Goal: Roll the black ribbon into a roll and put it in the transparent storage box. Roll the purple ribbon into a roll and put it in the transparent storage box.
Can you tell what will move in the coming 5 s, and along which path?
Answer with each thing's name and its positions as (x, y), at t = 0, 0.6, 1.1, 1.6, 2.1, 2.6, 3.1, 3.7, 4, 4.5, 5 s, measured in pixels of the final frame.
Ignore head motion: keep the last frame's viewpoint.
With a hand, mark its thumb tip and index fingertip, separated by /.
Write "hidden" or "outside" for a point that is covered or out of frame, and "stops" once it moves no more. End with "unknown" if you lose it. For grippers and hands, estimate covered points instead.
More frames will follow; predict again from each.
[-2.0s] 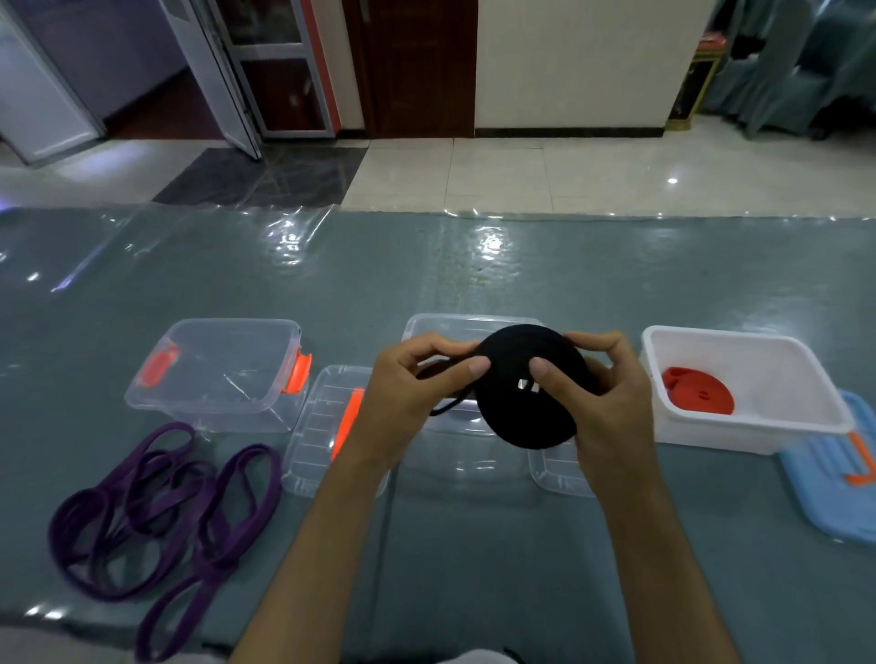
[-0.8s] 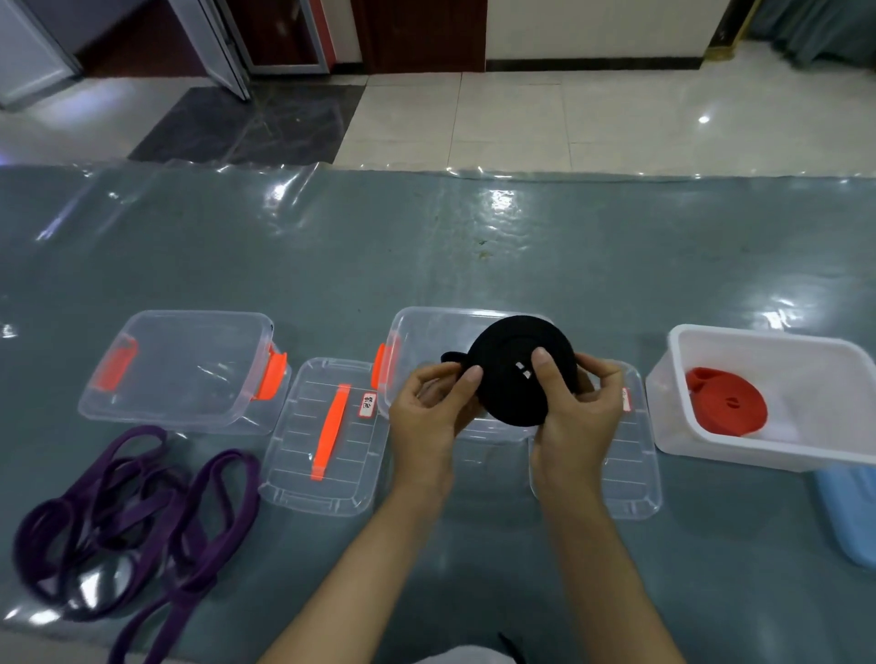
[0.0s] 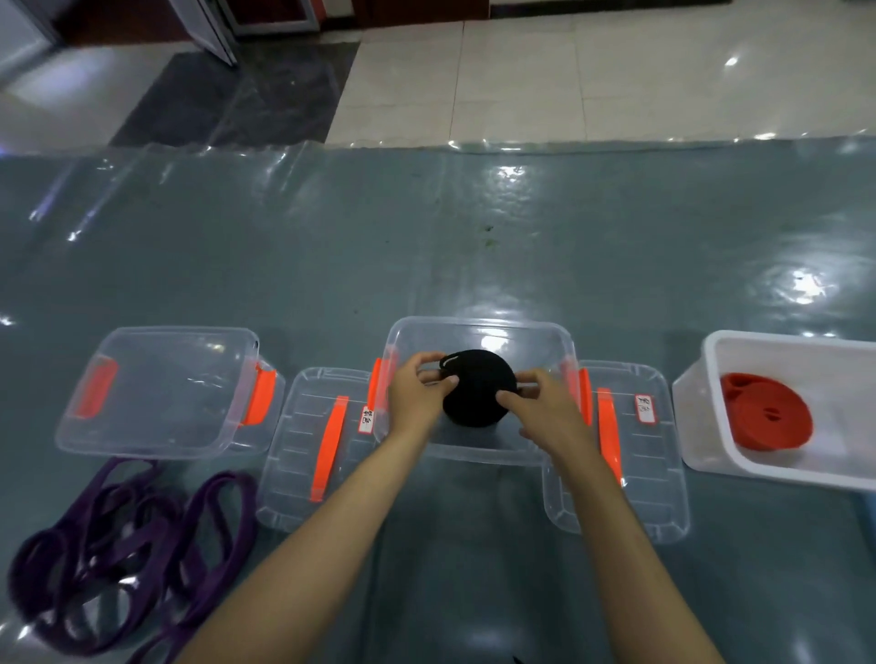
purple ribbon: (203, 568) (203, 568) (203, 568) (203, 568) (203, 568) (207, 589) (169, 552) (165, 549) (192, 534) (134, 537) (96, 508)
purple ribbon: (93, 561) (93, 561) (93, 561) (93, 561) (93, 561) (54, 556) outside outside outside stops
left hand: (454, 381)/(445, 359) (449, 381)/(447, 363) (436, 373)/(441, 377) (297, 527)/(303, 521) (146, 532)/(162, 529) (157, 580)/(152, 566) (89, 548)/(73, 543) (59, 549)/(85, 507) (134, 609)/(145, 555) (40, 547)/(63, 523) outside
right hand: (498, 394)/(509, 380) (485, 395)/(493, 396) (487, 416)/(491, 391) (402, 552)/(401, 539) (237, 560)/(246, 541) (173, 645)/(198, 608) (136, 598)/(136, 595) (134, 550)/(135, 527) (151, 542)/(162, 517) (81, 557)/(89, 533) (117, 506)/(103, 481)

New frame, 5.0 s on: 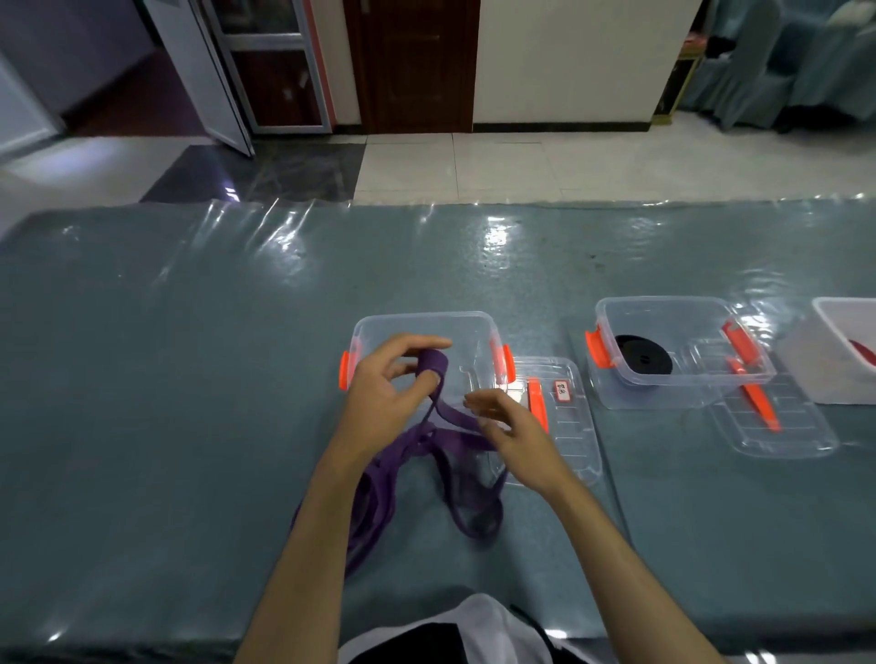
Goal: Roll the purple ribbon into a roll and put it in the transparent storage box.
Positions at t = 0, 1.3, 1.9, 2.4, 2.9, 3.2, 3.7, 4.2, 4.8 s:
purple ribbon: (452, 431) (456, 391) (446, 404) (442, 345) (437, 271) (416, 292) (434, 409) (429, 353) (448, 387)
left hand: (432, 370)/(448, 343) (450, 462)/(470, 431) (436, 460)/(443, 444) (436, 331)/(436, 306) (421, 253)/(432, 214) (356, 323)/(388, 302) (352, 458)/(365, 435) (434, 358)/(424, 335) (461, 393)/(454, 367)
right hand: (481, 422)/(468, 402) (496, 284)/(496, 280) (557, 302)/(555, 300) (528, 335)/(521, 344) (521, 318)/(507, 327) (535, 328)/(526, 329) (477, 360)/(477, 354) (396, 407)/(399, 381) (467, 358)/(469, 356)

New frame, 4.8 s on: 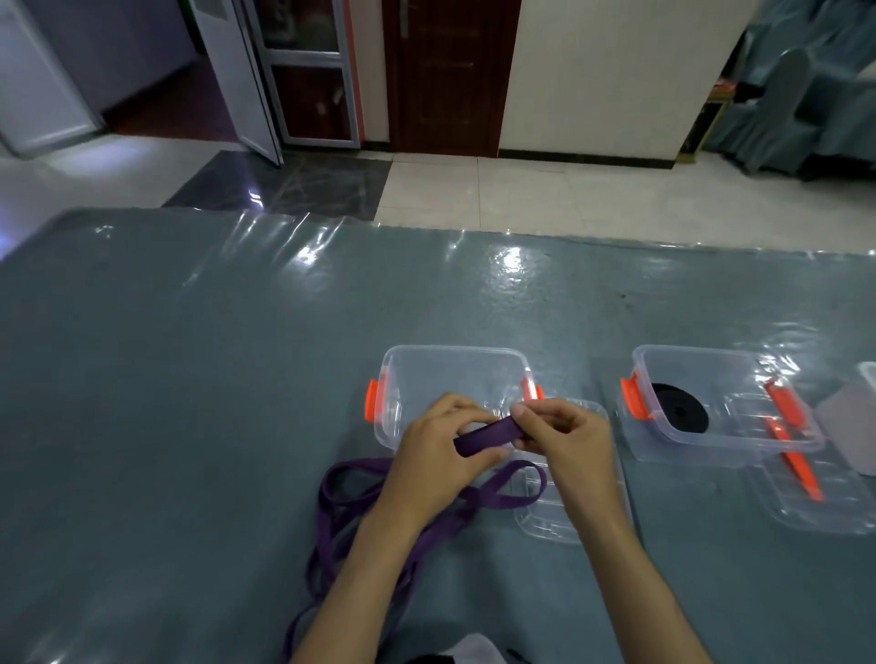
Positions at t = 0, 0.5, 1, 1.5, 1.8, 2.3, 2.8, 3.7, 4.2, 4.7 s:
purple ribbon: (489, 435) (485, 411) (484, 405) (483, 401) (476, 399) (481, 386) (503, 374) (483, 378) (486, 371) (479, 365)
left hand: (506, 448)/(500, 418) (499, 413)/(492, 386) (492, 412)/(488, 387) (493, 407)/(490, 381) (488, 400)/(468, 379) (470, 374)/(468, 363) (491, 378)/(499, 349) (478, 376)/(484, 348) (482, 375)/(464, 339) (469, 366)/(456, 345)
right hand: (514, 409)/(516, 407) (503, 395)/(485, 410) (505, 399)/(488, 399) (501, 396)/(502, 382) (500, 397)/(501, 394) (488, 400)/(492, 370) (495, 388)/(510, 359) (496, 381)/(511, 383) (493, 373)/(510, 361) (492, 360)/(501, 354)

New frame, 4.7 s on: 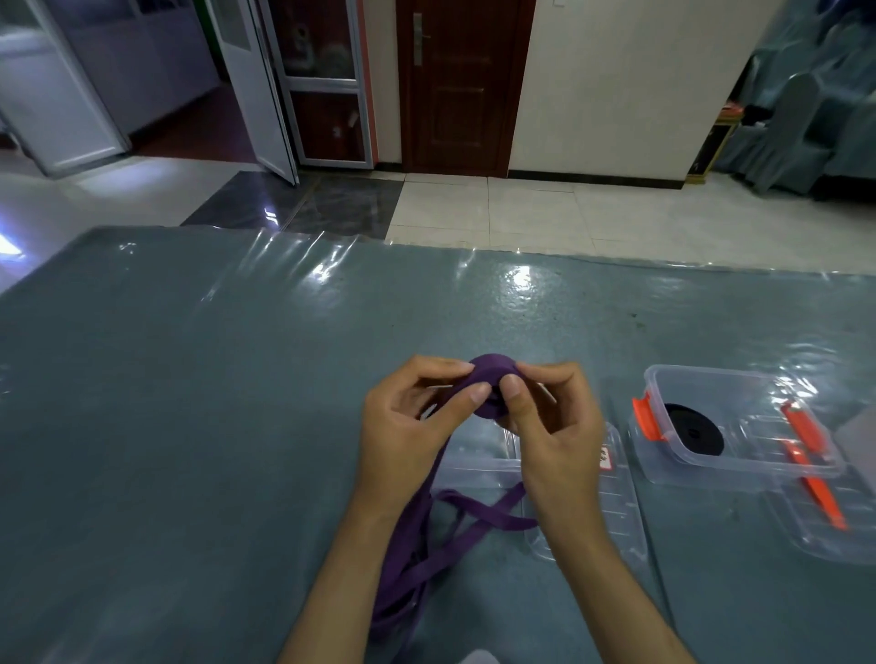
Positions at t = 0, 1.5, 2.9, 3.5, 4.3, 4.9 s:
purple ribbon: (493, 383) (517, 349) (538, 388) (535, 362) (525, 371) (531, 370)
left hand: (482, 384)/(470, 363) (504, 343)/(491, 308) (537, 387)/(509, 331) (528, 360)/(521, 315) (508, 368)/(494, 319) (505, 360)/(487, 317)
right hand: (505, 379)/(514, 373) (538, 339)/(558, 316) (539, 372)/(573, 361) (548, 356)/(555, 326) (535, 385)/(549, 329) (518, 380)/(580, 339)

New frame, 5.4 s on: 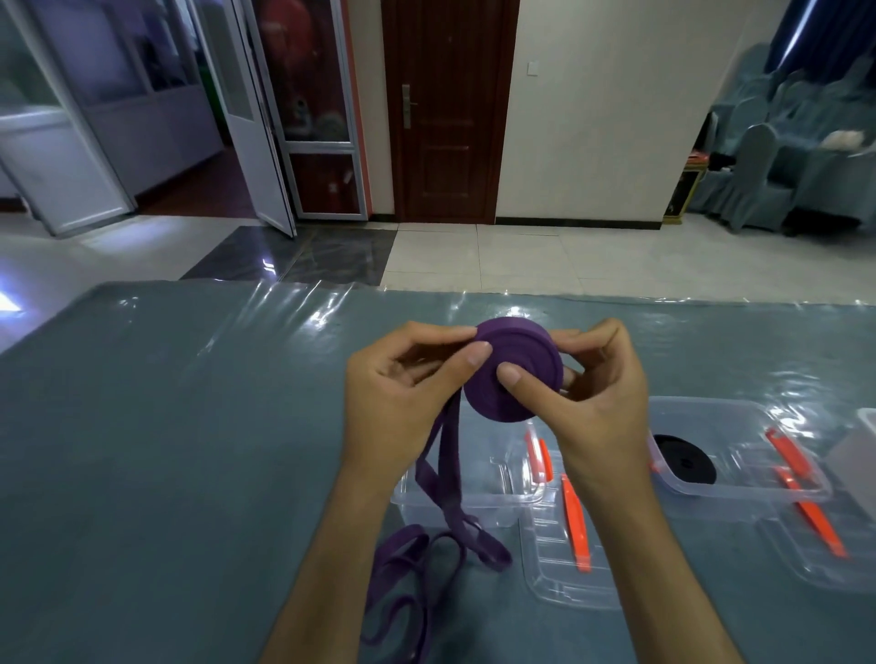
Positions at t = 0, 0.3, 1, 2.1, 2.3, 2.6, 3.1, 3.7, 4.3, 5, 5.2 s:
purple ribbon: (512, 370) (512, 358) (495, 404) (499, 400) (507, 394) (498, 394) (505, 372) (510, 366) (512, 376) (530, 373) (520, 378)
left hand: (478, 348)/(469, 322) (477, 339)/(471, 314) (482, 386)/(465, 349) (479, 352)/(454, 334) (478, 369)/(473, 343) (466, 380)/(442, 337) (443, 484)/(437, 451) (433, 581)/(435, 551) (378, 556)/(384, 555) (400, 568)/(386, 576) (364, 553)/(356, 564)
right hand: (500, 370)/(555, 342) (527, 344)/(547, 298) (520, 386)/(538, 380) (498, 387)/(498, 339) (502, 386)/(521, 350) (491, 394)/(512, 335) (493, 363)/(513, 314) (501, 357)/(518, 307) (498, 370)/(518, 321) (520, 365)/(539, 320) (509, 373)/(526, 323)

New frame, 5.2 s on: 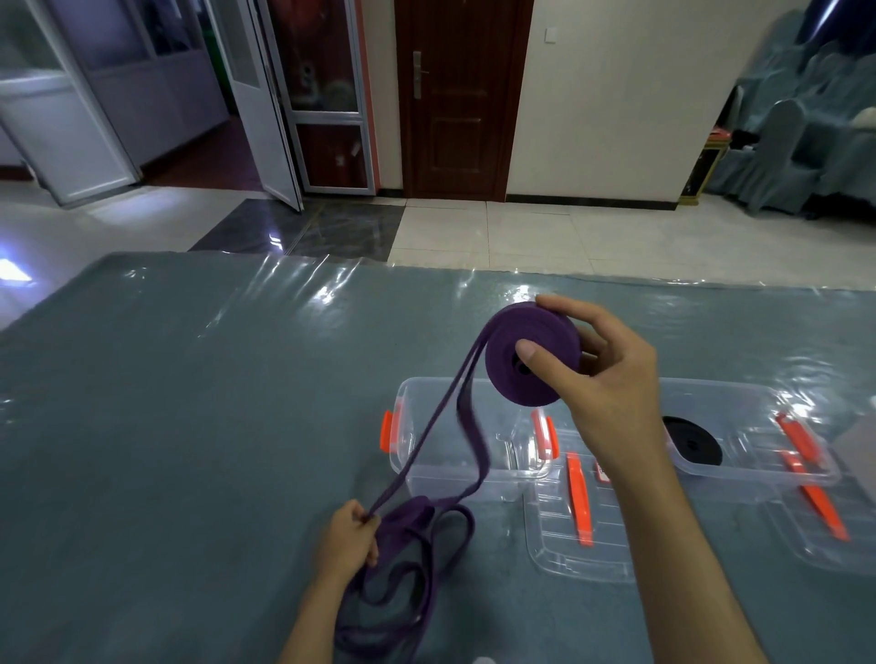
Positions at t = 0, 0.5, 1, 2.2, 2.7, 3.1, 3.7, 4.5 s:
purple ribbon: (532, 355) (523, 362) (518, 371) (510, 378) (505, 389) (499, 390) (502, 405) (505, 398)
left hand: (372, 521)/(363, 531) (384, 556)/(381, 537) (462, 355)/(465, 334) (471, 362)/(473, 330) (467, 373)/(478, 340) (471, 368)/(484, 335) (484, 389)/(477, 353) (472, 376)/(466, 349)
right hand: (525, 346)/(545, 296) (516, 358)/(531, 306) (512, 369)/(520, 313) (507, 384)/(530, 326) (496, 398)/(529, 348) (495, 392)/(530, 348) (510, 415)/(514, 340) (497, 405)/(508, 337)

